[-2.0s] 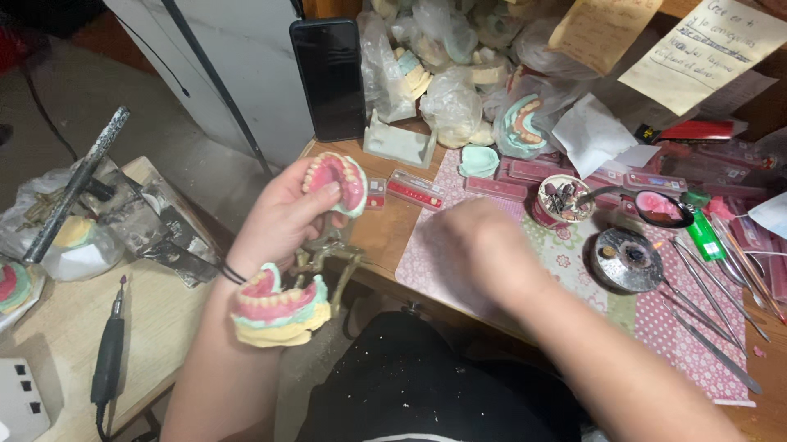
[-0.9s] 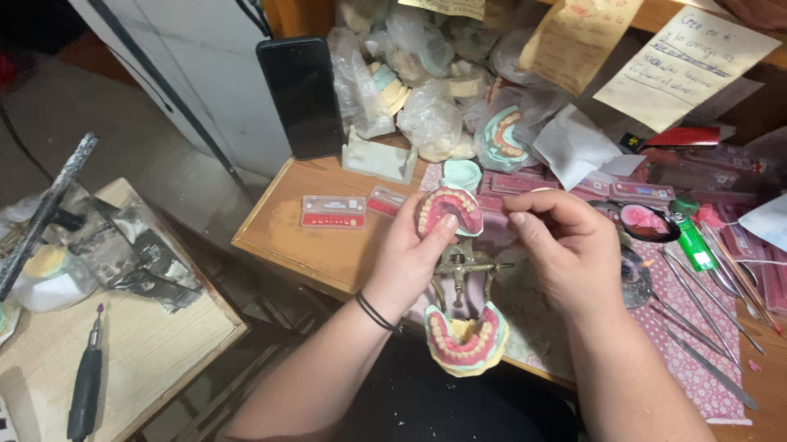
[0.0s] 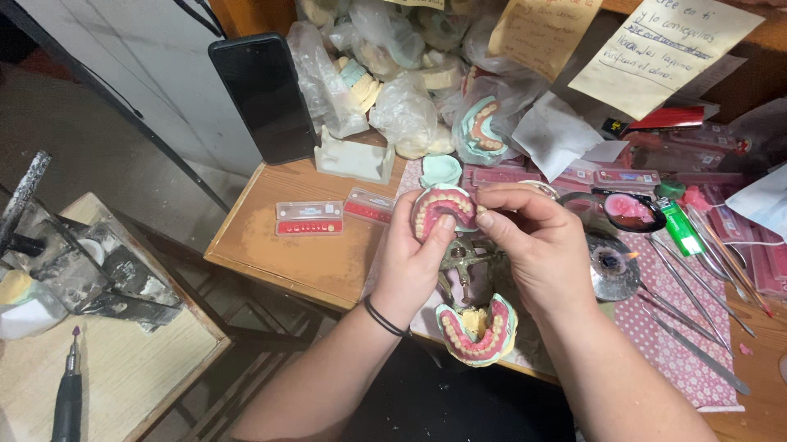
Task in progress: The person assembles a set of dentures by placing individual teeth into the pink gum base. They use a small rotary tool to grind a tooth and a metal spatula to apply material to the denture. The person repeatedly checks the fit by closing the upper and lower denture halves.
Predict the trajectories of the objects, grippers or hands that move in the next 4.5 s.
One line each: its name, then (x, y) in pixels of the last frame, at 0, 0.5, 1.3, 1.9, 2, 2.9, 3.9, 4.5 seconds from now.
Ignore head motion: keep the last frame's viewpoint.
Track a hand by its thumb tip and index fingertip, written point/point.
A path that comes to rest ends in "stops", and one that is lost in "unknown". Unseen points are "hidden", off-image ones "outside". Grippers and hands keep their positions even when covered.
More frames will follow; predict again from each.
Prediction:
metal articulator with upper and lower dentures: (462, 273) (462, 273) (464, 275) (465, 276) (465, 276) (464, 277) (479, 285) (502, 292)
left hand: (448, 217)/(433, 194) (449, 221)/(433, 198) (450, 220)/(432, 199) (451, 220)/(436, 201) (451, 220)/(436, 201) (451, 221)/(435, 199) (459, 244)/(481, 208) (477, 288)/(503, 239)
right hand: (475, 217)/(480, 199) (465, 221)/(478, 201) (480, 218)/(481, 198) (474, 218)/(479, 210) (473, 217)/(480, 210) (474, 219)/(482, 209) (485, 344)/(517, 226) (500, 336)/(528, 246)

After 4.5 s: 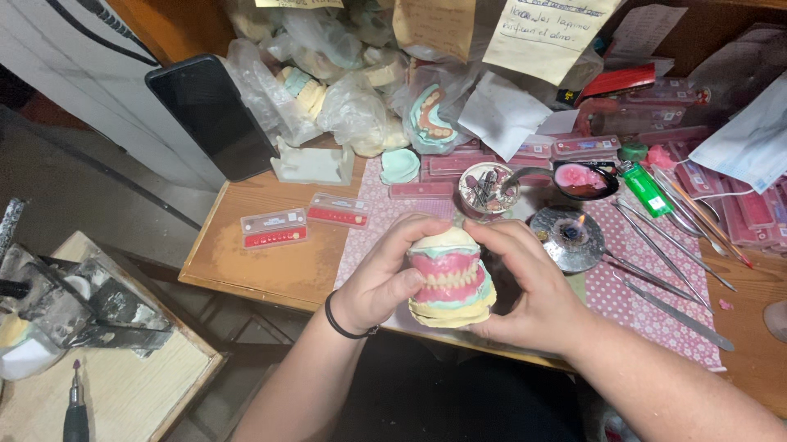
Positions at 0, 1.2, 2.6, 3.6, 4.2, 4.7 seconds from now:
metal articulator with upper and lower dentures: (449, 276) (443, 270) (443, 268) (431, 284) (437, 284) (431, 279)
left hand: (419, 276)/(445, 224) (466, 308)/(429, 223) (461, 306)/(434, 216) (409, 277)/(437, 233) stops
right hand: (457, 320)/(471, 228) (468, 305)/(472, 251) (466, 299)/(481, 250) (459, 306)/(461, 287) (462, 275)/(464, 270) (457, 270)/(460, 266)

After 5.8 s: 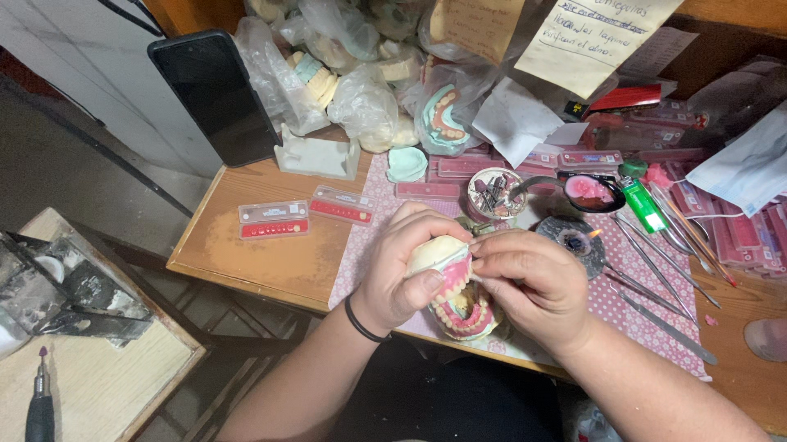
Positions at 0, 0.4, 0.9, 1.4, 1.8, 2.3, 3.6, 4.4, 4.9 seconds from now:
left hand: (439, 285)/(468, 238) (440, 284)/(467, 239) (439, 283)/(466, 237) (442, 286)/(467, 238) (446, 290)/(469, 238) (437, 280)/(464, 234) (450, 287)/(466, 233) (460, 311)/(466, 228) (465, 310)/(473, 232)
right hand: (474, 274)/(474, 270) (475, 273)/(476, 271) (470, 271)/(476, 270) (472, 270)/(479, 269) (472, 271)/(481, 271) (471, 270)/(474, 256) (470, 336)/(502, 255) (500, 251)/(488, 235) (483, 256)/(478, 236)

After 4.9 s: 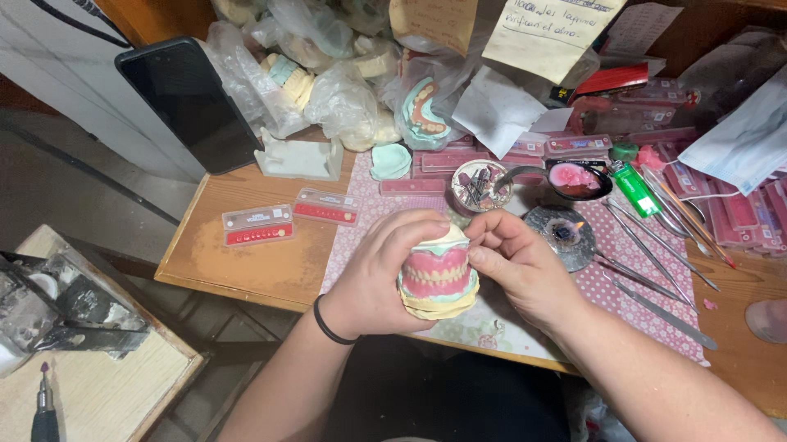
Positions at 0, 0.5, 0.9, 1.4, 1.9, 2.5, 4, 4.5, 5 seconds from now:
metal articulator with upper and lower dentures: (438, 273) (437, 275) (438, 274) (438, 274) (438, 274) (441, 273) (441, 274) (439, 286) (438, 240)
left hand: (448, 308)/(448, 228) (446, 307)/(448, 231) (446, 311)/(448, 232) (446, 308)/(449, 230) (445, 308)/(450, 230) (448, 309)/(452, 227) (449, 320)/(449, 223) (447, 283)/(466, 200) (447, 160)/(485, 184)
right hand: (465, 251)/(461, 231) (466, 255)/(464, 234) (464, 255)/(462, 234) (465, 254)/(462, 233) (468, 254)/(462, 235) (481, 243)/(468, 235) (460, 328)/(460, 218) (455, 337)/(459, 205) (456, 294)/(469, 203)

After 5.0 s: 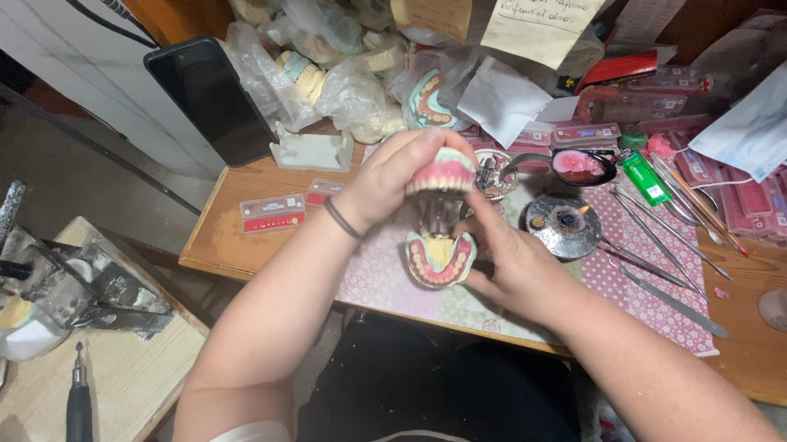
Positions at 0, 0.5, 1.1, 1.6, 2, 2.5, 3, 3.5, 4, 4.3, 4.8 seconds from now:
thin metal wax spatula: (644, 263) (644, 263) (644, 263) (644, 263) (644, 263) (644, 263) (638, 261) (673, 257) (659, 231) (661, 227) (657, 199)
small ivory denture tooth: hidden hidden hidden hidden (443, 255) (480, 263) (515, 269) stops
left hand: (445, 141)/(484, 166) (461, 115)/(480, 156) (445, 125)/(474, 134) (442, 282)/(426, 267) (441, 280)/(424, 267) (444, 279)/(429, 265) (447, 284)/(434, 254) (445, 282)/(433, 252) (445, 282)/(436, 245) stops
right hand: (460, 276)/(472, 188) (459, 267)/(452, 254) (455, 262)/(450, 258) (451, 263)/(451, 260) (453, 260)/(452, 260) (514, 279)/(511, 264) (657, 279)/(658, 275) (667, 259)/(647, 238) (662, 226)/(635, 217) (667, 224)/(657, 219) (670, 193)/(659, 192)

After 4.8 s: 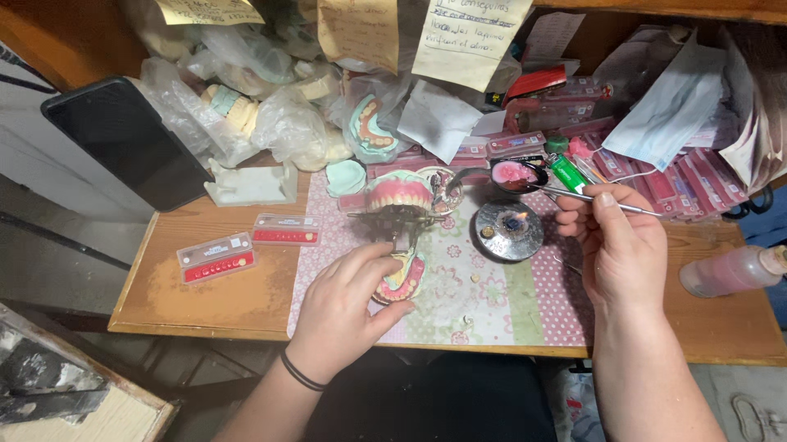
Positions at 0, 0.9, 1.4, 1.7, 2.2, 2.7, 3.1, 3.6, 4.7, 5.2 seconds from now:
thin metal wax spatula: (589, 199) (479, 289) (566, 243) (598, 201) (538, 259) (480, 295) (482, 301) (488, 294) (599, 239) (561, 243)
left hand: (411, 302)/(397, 268) (410, 305)/(389, 282) (408, 304)/(389, 284) (411, 304)/(391, 284) (411, 304)/(389, 284) (411, 304)/(388, 286) (410, 303)/(388, 285) (412, 304)/(388, 286) (412, 302)/(395, 283) (406, 299)/(395, 267)
right hand: (598, 191)/(589, 191) (488, 296)/(475, 288) (566, 242)/(559, 235) (608, 195)/(594, 192) (551, 258)/(537, 256) (487, 302)/(473, 292) (488, 305)/(473, 301) (492, 302)/(477, 292) (608, 247)/(608, 240) (545, 268)/(546, 264)

